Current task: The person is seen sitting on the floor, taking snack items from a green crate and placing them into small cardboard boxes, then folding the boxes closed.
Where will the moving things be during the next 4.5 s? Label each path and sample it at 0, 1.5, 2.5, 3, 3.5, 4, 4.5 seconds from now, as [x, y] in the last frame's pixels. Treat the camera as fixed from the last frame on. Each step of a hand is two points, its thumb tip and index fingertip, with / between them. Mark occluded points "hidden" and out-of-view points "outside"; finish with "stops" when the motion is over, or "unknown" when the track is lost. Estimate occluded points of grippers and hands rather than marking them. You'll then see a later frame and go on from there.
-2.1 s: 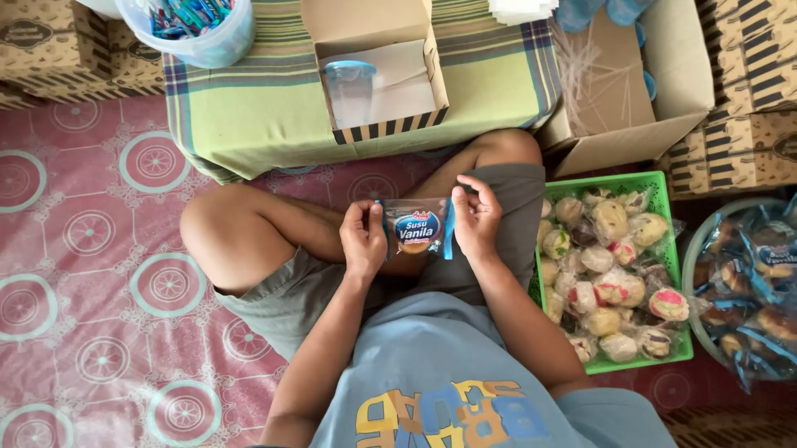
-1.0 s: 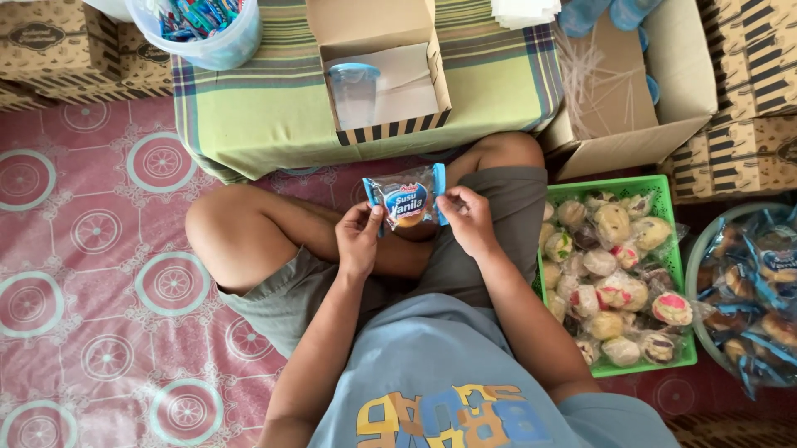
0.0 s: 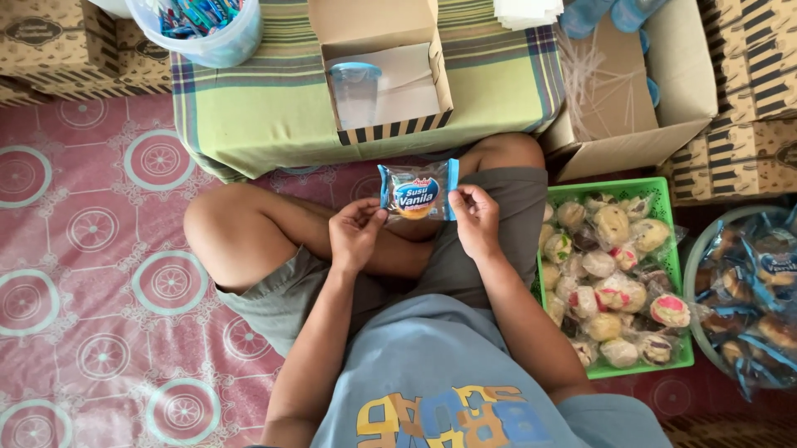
blue Susu Vanila bun packet: [417, 193] [409, 199] [416, 218] [415, 218] [421, 213] [424, 132] [404, 73]
left hand: [386, 213]/[379, 202] [380, 202]/[381, 189] [384, 203]/[388, 202] [376, 204]/[381, 205] [390, 208]/[391, 214] [385, 129]/[384, 131] [372, 75]/[362, 83]
right hand: [451, 192]/[451, 192] [442, 207]/[443, 198] [444, 198]/[444, 204] [450, 193]/[444, 198] [459, 187]/[453, 194] [467, 92]/[470, 101] [428, 31]/[441, 35]

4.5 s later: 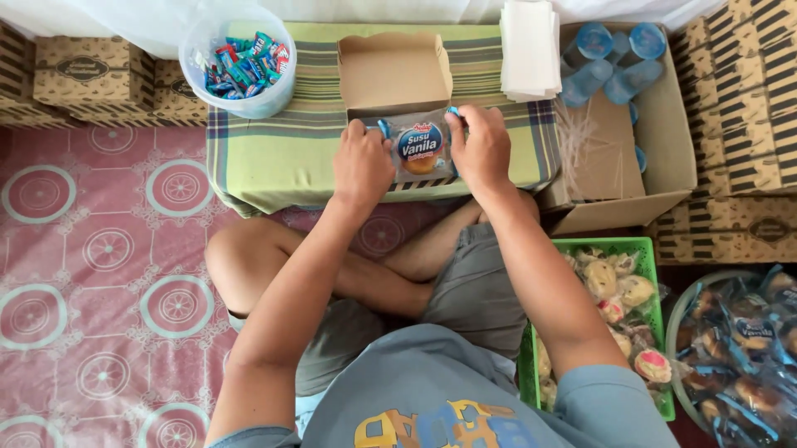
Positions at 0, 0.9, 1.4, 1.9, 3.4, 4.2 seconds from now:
left hand: [389, 144]/[378, 151] [382, 144]/[381, 133] [421, 166]/[409, 123] [419, 167]/[416, 133] [399, 182]/[395, 149] [403, 185]/[392, 144]
right hand: [445, 114]/[457, 118] [423, 168]/[419, 123] [429, 172]/[425, 123] [437, 153]/[440, 122] [423, 173]/[426, 134] [428, 181]/[427, 141]

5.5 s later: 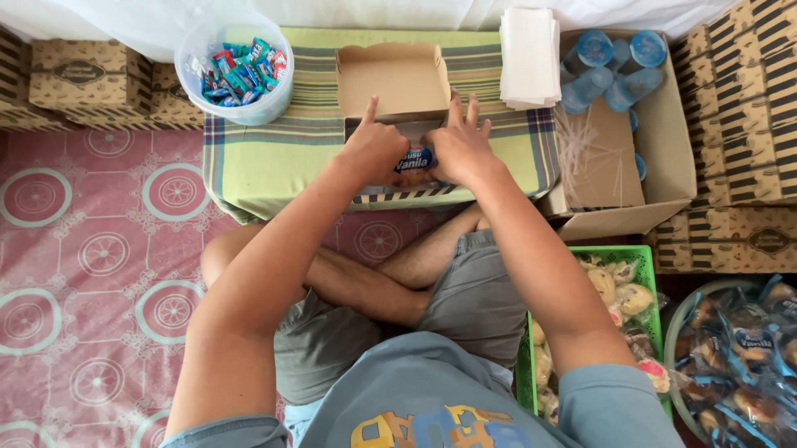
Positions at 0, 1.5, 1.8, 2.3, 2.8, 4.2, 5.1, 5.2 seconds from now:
blue Susu Vanila bun packet: [413, 162] [424, 137] stops
chocolate cupcake in clear wrapper: hidden [602, 280] [602, 280] [604, 283] [586, 269] [433, 286] [441, 307] [440, 306]
left hand: [400, 183]/[393, 152] [353, 191]/[330, 159] [353, 197]/[329, 162] [354, 198]/[327, 161] [432, 240]/[422, 221] [415, 278]/[408, 272] [433, 294]/[434, 284] [430, 293]/[428, 287]
right hand: [425, 179]/[427, 144] [661, 298]/[693, 290] [615, 296]/[641, 272] [596, 283]/[599, 272] [605, 273]/[607, 267] [468, 273]/[461, 275] [456, 285]/[451, 294] [458, 286]/[454, 291]

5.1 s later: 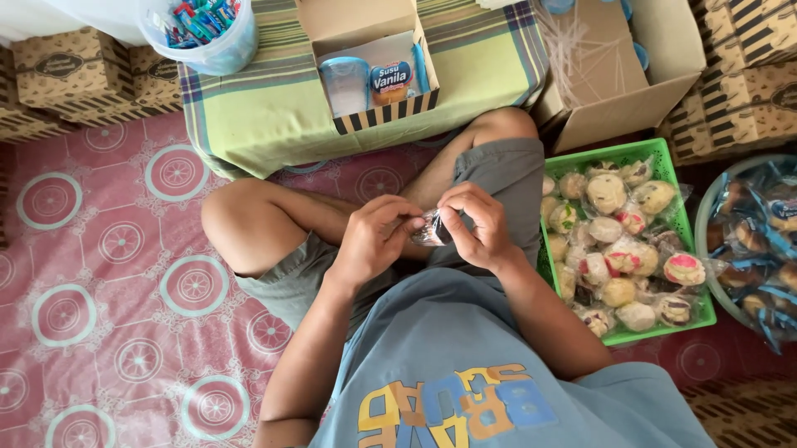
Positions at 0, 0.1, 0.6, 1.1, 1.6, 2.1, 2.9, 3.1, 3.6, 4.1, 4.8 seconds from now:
chocolate cupcake in clear wrapper: [431, 229] [431, 229] [430, 227] [430, 221] [411, 209] [417, 214] [400, 203] [402, 202] [412, 211] [410, 224] [408, 234]
left hand: [423, 220]/[421, 209] [420, 220]/[417, 215] [423, 218]/[421, 214] [418, 220]/[418, 220] [380, 204]/[386, 207] [389, 211]/[392, 213] [370, 208]/[377, 214] [372, 215]/[378, 221] [364, 215]/[369, 200] [374, 215]/[376, 217] [393, 226]/[393, 226]
right hand: [442, 205]/[440, 217] [444, 205]/[442, 213] [423, 224]/[425, 214] [420, 230]/[422, 208] [449, 201]/[445, 199] [448, 191]/[445, 193] [435, 205]/[432, 202] [437, 200]/[439, 191] [435, 200]/[433, 198] [439, 209]/[439, 211] [431, 224]/[432, 209]

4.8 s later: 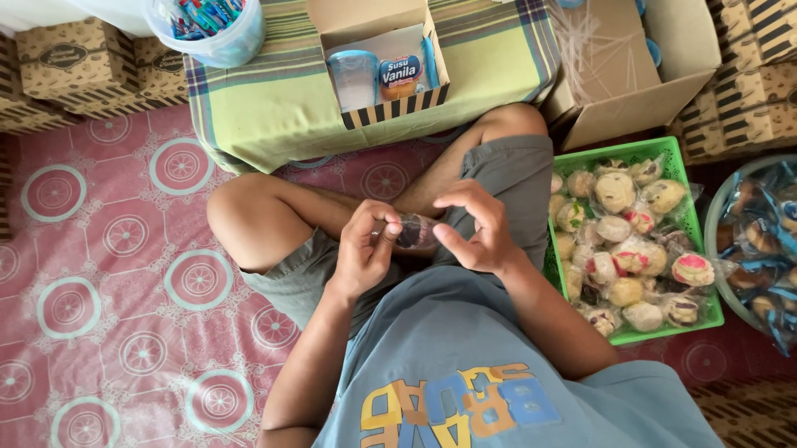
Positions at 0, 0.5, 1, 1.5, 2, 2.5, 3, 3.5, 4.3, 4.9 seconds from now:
left hand: [399, 223]/[399, 223] [397, 224]/[398, 226] [379, 219]/[380, 220] [381, 222]/[380, 220] [401, 235]/[393, 228] [405, 235]/[398, 233] [406, 236]/[404, 233] [378, 229]/[375, 213] [374, 206]/[371, 205] [378, 218]/[377, 204]
right hand: [437, 222]/[439, 206] [428, 222]/[426, 224] [416, 234]/[421, 218] [418, 221]/[417, 222] [420, 223]/[417, 224] [415, 228]/[414, 229] [424, 233]/[416, 236] [446, 198]/[441, 205] [446, 206]/[438, 201] [445, 185]/[442, 198]

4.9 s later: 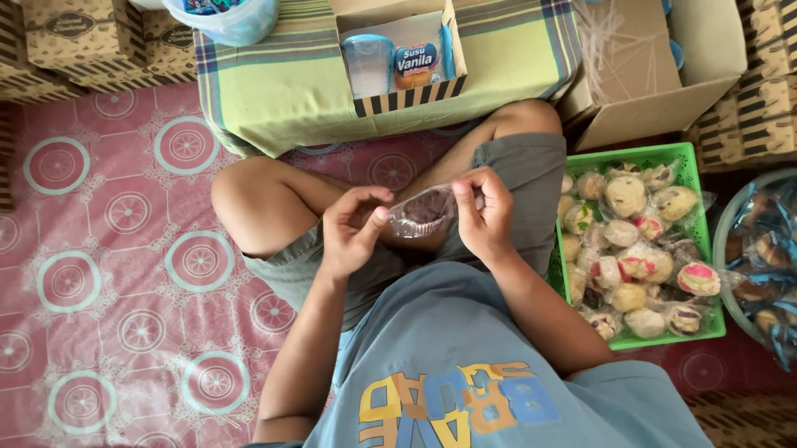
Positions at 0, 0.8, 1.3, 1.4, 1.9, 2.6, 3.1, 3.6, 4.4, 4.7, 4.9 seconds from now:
chocolate cupcake in clear wrapper: [422, 212] [423, 200] [421, 206] [420, 208] [422, 197] [409, 192] [379, 181] [397, 185] [409, 187] [407, 196] [404, 196]
left hand: [388, 210]/[388, 196] [388, 204]/[372, 180] [387, 199]/[371, 191] [385, 201]/[373, 193] [395, 216]/[384, 206] [409, 203]/[406, 201] [378, 186]/[377, 190] [403, 196]/[396, 196] [395, 227]/[386, 206] [396, 241]/[387, 209] [377, 204]/[379, 196]
right hand: [459, 181]/[454, 194] [468, 177]/[461, 193] [464, 178]/[458, 196] [463, 180]/[457, 197] [465, 170]/[462, 183] [453, 164]/[438, 171] [438, 195]/[444, 180] [432, 193]/[438, 180] [447, 186]/[465, 187] [441, 189]/[458, 189] [436, 193]/[451, 193]

